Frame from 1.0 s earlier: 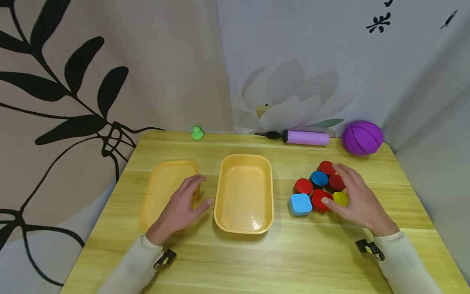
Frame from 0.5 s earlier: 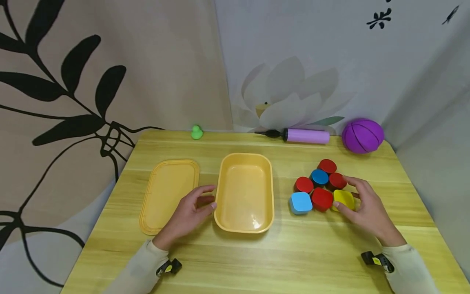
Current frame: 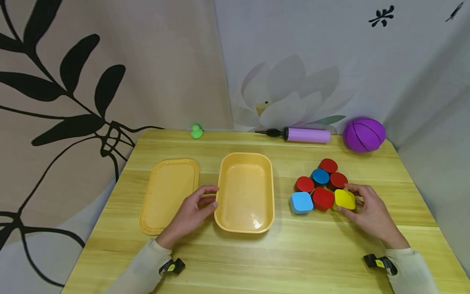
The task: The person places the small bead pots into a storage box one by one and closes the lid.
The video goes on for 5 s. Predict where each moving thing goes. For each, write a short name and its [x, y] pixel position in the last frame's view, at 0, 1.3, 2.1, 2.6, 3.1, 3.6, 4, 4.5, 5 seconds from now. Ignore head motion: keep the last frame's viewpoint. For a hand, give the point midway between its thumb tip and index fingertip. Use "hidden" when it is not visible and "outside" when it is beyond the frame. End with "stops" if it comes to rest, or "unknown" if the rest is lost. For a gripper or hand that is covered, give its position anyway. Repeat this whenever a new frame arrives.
yellow square bead pot: [344, 200] [316, 186] [263, 192] [239, 206] [230, 213] stops
right hand: [337, 198] [308, 186] [253, 193] [230, 208] [220, 214] [222, 214] [229, 205] [263, 190] [311, 175]

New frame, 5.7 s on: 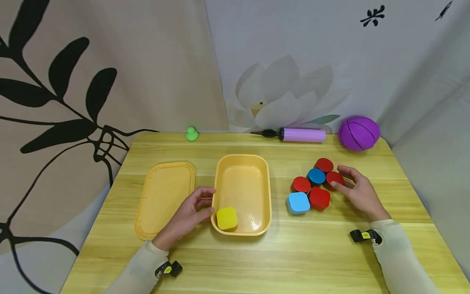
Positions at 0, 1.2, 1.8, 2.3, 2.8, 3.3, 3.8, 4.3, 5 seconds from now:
red round bead pot: [334, 180] [335, 176] [305, 175] [272, 184] [248, 200] [246, 216] [248, 220] stops
right hand: [330, 174] [328, 173] [297, 172] [264, 184] [241, 201] [238, 218] [238, 220] [238, 211] [265, 185]

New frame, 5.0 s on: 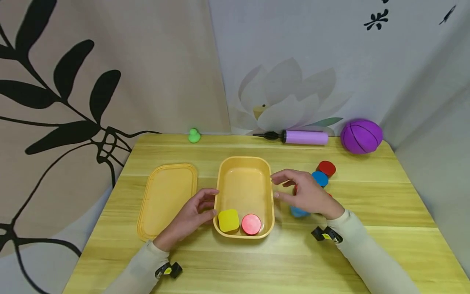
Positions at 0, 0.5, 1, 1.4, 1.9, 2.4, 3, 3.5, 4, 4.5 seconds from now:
red round bead pot: [326, 169] [326, 169] [327, 168] [327, 168] [329, 166] [323, 162] [287, 167] [253, 179] [229, 193] [229, 198]
right hand: [268, 187] [310, 168] [324, 164] [323, 167] [326, 164] [320, 160] [284, 165] [250, 178] [225, 191] [224, 197]

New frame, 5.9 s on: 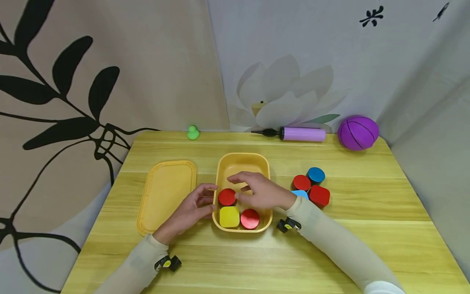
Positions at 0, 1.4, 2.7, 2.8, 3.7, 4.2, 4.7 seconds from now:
red square bead pot: [319, 196] [319, 196] [322, 195] [323, 194] [289, 181] [258, 184] [245, 196]
right hand: [228, 187] [306, 182] [317, 194] [318, 194] [283, 180] [252, 184] [240, 195]

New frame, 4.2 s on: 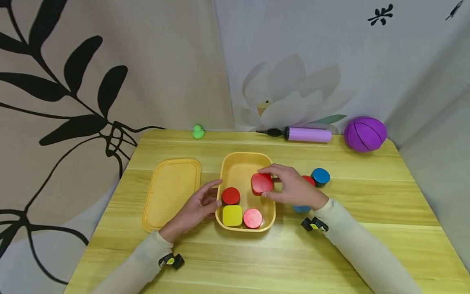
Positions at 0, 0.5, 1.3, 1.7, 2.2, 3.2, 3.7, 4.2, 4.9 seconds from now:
red square bead pot: [262, 184] [249, 196] [249, 199] stops
blue round bead pot: [320, 177] [320, 177] [320, 177] [320, 177] [320, 177] [320, 176] [320, 176] [321, 173] [291, 159]
right hand: [256, 184] [244, 195] [241, 197] [244, 193] [268, 174] [317, 173] [316, 174] [317, 171] [287, 158]

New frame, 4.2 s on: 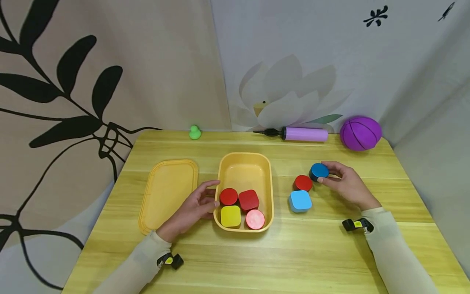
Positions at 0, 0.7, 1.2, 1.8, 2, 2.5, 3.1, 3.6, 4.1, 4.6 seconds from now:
blue round bead pot: [319, 172] [289, 159] [260, 160] [236, 172] [233, 174] [230, 180] stops
right hand: [315, 170] [285, 158] [255, 161] [231, 172] [229, 174] [226, 180] [228, 172] [249, 159] [281, 158] [297, 170]

